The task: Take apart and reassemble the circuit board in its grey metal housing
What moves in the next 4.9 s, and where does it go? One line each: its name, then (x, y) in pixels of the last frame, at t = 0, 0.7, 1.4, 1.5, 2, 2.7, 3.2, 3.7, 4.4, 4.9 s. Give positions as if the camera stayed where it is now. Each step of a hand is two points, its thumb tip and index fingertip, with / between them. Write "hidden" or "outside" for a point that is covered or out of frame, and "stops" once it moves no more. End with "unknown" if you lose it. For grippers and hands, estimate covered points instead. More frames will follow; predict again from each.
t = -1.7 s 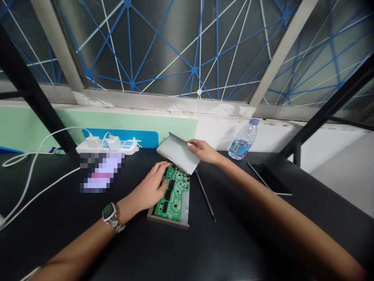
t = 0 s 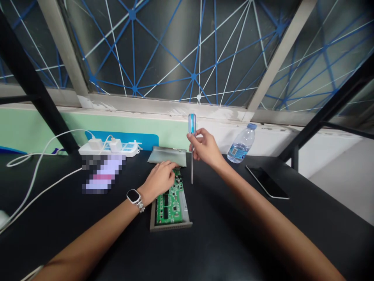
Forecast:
blue-handled screwdriver: (192, 147) (183, 143) (181, 143) stops
right hand: (188, 134)/(195, 137) (179, 140)/(188, 139) (179, 140)/(185, 139) (180, 140)/(181, 138) (179, 141)/(178, 141) (176, 141)/(181, 139) (173, 140)/(183, 146) (174, 140)/(181, 149) (176, 141)/(176, 148) (173, 141)/(183, 143)

